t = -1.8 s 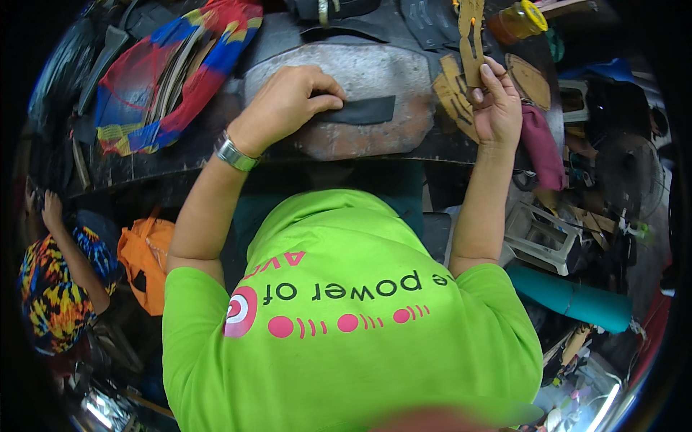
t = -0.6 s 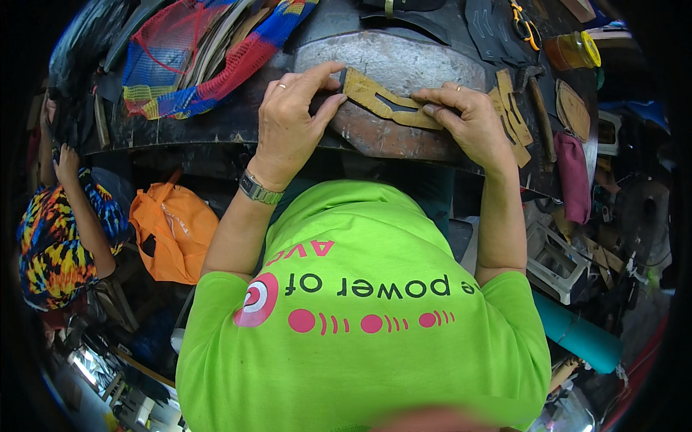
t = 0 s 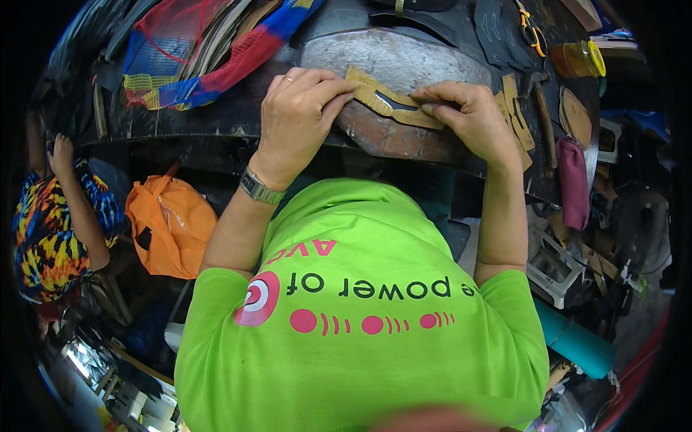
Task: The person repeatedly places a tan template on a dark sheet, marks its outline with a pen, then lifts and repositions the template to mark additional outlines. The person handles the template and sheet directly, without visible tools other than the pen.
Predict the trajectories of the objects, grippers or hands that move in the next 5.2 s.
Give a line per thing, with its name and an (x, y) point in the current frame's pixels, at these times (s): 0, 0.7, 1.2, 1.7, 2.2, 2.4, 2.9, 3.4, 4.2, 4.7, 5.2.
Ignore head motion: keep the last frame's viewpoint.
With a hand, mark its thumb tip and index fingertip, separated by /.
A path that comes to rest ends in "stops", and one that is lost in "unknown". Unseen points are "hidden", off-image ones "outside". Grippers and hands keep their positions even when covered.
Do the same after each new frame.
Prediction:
thin marking pen: hidden hidden hidden hidden hidden hidden hidden (473, 103) (441, 100) (472, 93) (420, 87)
left hand: (345, 96)/(348, 86) (350, 108)/(364, 88) (366, 155)/(390, 108) (361, 157)/(392, 109) (362, 163)/(392, 110) (367, 169)/(407, 113) (368, 170)/(413, 117) (367, 169)/(413, 116) (369, 163)/(415, 114) stops
right hand: (427, 107)/(417, 93) (427, 104)/(427, 96) (453, 95)/(455, 77) (437, 129)/(438, 107) (437, 126)/(434, 105) (438, 126)/(435, 105) (440, 123)/(437, 102) (463, 111)/(454, 96) (438, 124)/(438, 98) (475, 81)/(450, 71) (406, 94)/(401, 80)

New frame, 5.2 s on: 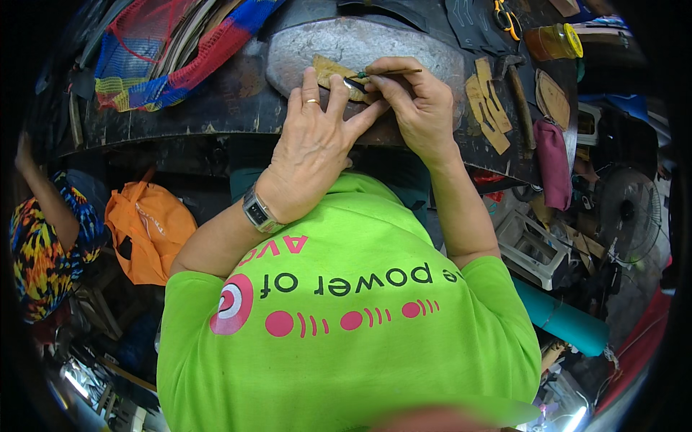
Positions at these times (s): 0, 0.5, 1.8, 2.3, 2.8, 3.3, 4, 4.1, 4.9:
thin marking pen: (389, 72) (421, 81) (397, 82) (425, 75) (390, 71) (423, 80) (384, 79) (384, 81) (420, 85)
right hand: (375, 80)/(371, 66) (405, 84)/(404, 74) (390, 91)/(380, 80) (413, 77)/(409, 71) (379, 76)/(372, 66) (407, 81)/(405, 74) (371, 85)/(365, 73) (373, 87)/(367, 75) (407, 88)/(400, 80)

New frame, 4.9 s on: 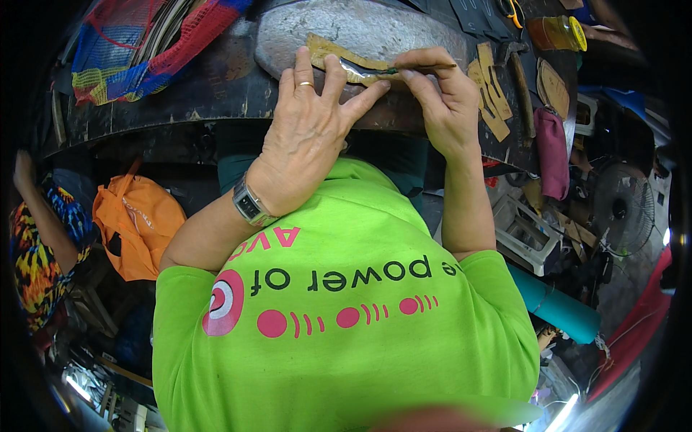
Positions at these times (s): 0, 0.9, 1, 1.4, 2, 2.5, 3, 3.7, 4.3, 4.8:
tan slotted template: (359, 69) (355, 67) (362, 74) outside outside (549, 46) (428, 25) (359, 70) (357, 84) (372, 74)
curved dark sheet strip: (360, 69) (360, 69) (367, 74) outside outside hidden hidden hidden hidden hidden
curved dark sheet strip: hidden outside outside outside outside outside (368, 79) (342, 89) (349, 103) (357, 83)
thin marking pen: (422, 68) (398, 74) (401, 75) (450, 72) (513, 76) (553, 83) hidden hidden (393, 82) (435, 78)
left hand: (335, 124)/(386, 81) (338, 138)/(380, 74) (341, 135)/(377, 68) (361, 14)/outside outside outside (342, 61)/(354, 30) (309, 76)/(307, 43) (321, 91)/(319, 67) (342, 96)/(338, 78)
right hand: (407, 70)/(401, 62) (395, 86)/(396, 64) (393, 90)/(397, 68) (471, 5)/(477, 5) (480, 18)/(483, 15) (533, 71)/(540, 65) (464, 58)/(457, 42) (399, 78)/(389, 59) (399, 91)/(391, 68) (409, 93)/(402, 69)

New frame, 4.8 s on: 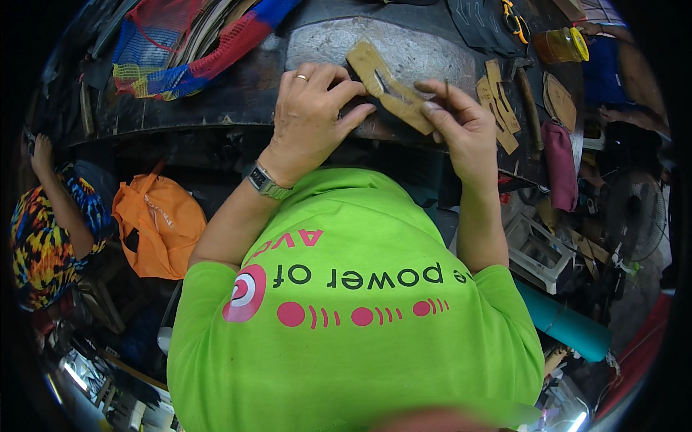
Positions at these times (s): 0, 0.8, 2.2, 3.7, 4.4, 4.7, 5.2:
thin marking pen: (447, 93) (406, 99) (432, 91) (441, 105) (427, 108) stops
left hand: (362, 109)/(359, 92) (346, 82)/(345, 69) (356, 113)/(367, 83) (343, 157)/(392, 111) stops
right hand: (423, 107)/(416, 85) (414, 109)/(405, 90) (420, 115)/(426, 88) (435, 117)/(435, 105) (418, 130)/(432, 103) stops

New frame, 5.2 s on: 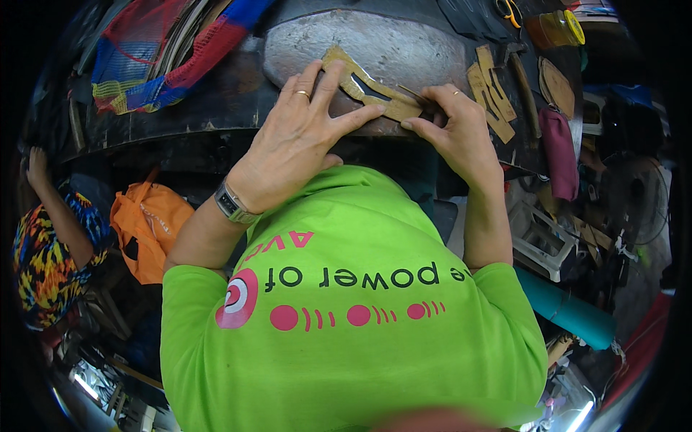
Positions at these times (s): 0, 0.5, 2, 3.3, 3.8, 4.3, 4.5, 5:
tan slotted template: (369, 90) (370, 91) (367, 88) (364, 87) (370, 89) (371, 91) (364, 85) outside
curved dark sheet strip: (370, 91) (370, 91) (370, 91) (370, 91) (370, 91) (371, 92) (365, 88) outside
thin marking pen: (415, 95) (443, 86) (423, 86) (420, 92) (453, 82) (404, 86) (405, 83) hidden
left hand: (334, 152)/(380, 105) (337, 155)/(383, 106) (337, 154)/(380, 106) (343, 151)/(381, 105) (338, 152)/(381, 105) (341, 148)/(374, 88) (340, 112)/(344, 48) (338, 93)/(336, 71)
right hand: (408, 123)/(420, 96) (436, 92)/(434, 80) (404, 93)/(401, 82) (405, 98)/(397, 87) (439, 81)/(423, 72) (390, 114)/(402, 90) (393, 105)/(403, 89) (452, 15)/(462, 18)

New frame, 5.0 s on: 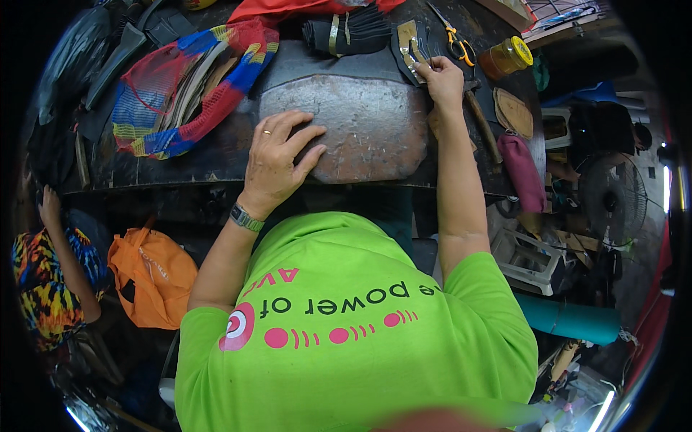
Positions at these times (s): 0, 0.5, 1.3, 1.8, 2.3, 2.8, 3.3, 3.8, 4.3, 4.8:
tan slotted template: (412, 50) (461, 58) (440, 67) (336, 125) (344, 135) (459, 135) (447, 144) stops
thin marking pen: hidden hidden hidden hidden hidden (479, 135) (463, 127) (483, 125) (494, 139) (524, 141)
tan slotted template: (452, 123) (452, 123) (452, 123) (452, 123) (452, 123) (452, 123) (452, 123) (457, 122) (473, 144) (492, 119)
left hand: (320, 148)/(317, 129) (316, 148)/(318, 129) (334, 135)/(338, 123) (331, 127)/(320, 85) (327, 131)/(327, 114) (326, 133)/(327, 119) (325, 133)/(328, 121) (343, 128)/(343, 116) (398, 69)/(411, 62) (399, 69)/(413, 61)
right hand: (414, 65)/(422, 66) (465, 74)/(461, 80) (447, 82)/(441, 86) (350, 138)/(353, 129) (350, 138)/(352, 128) (469, 147)/(467, 141) (453, 144)/(464, 131) (467, 133)/(469, 125) (484, 151)/(484, 137) (504, 141)/(513, 126)

